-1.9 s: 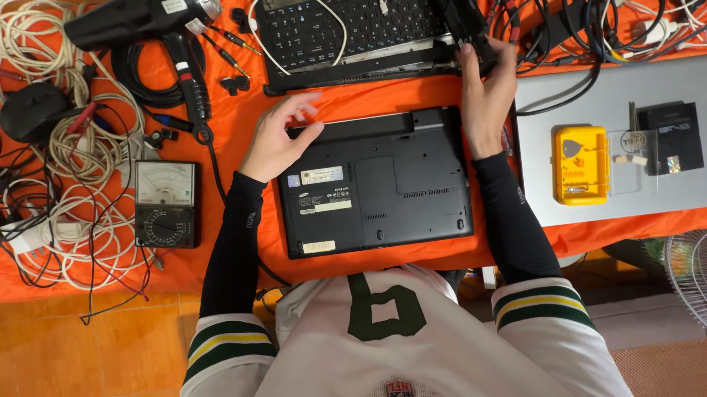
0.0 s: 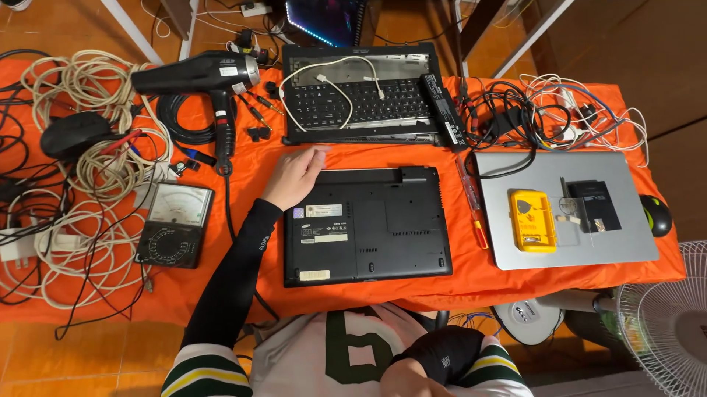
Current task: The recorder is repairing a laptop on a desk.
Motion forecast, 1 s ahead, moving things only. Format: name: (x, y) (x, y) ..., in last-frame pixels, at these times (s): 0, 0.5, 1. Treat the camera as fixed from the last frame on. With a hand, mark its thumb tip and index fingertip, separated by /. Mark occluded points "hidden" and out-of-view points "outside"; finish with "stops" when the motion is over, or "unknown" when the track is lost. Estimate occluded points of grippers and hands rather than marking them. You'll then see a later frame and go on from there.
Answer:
left hand: (322, 152)/(325, 152) (324, 153)/(327, 152) (319, 168)/(321, 165)

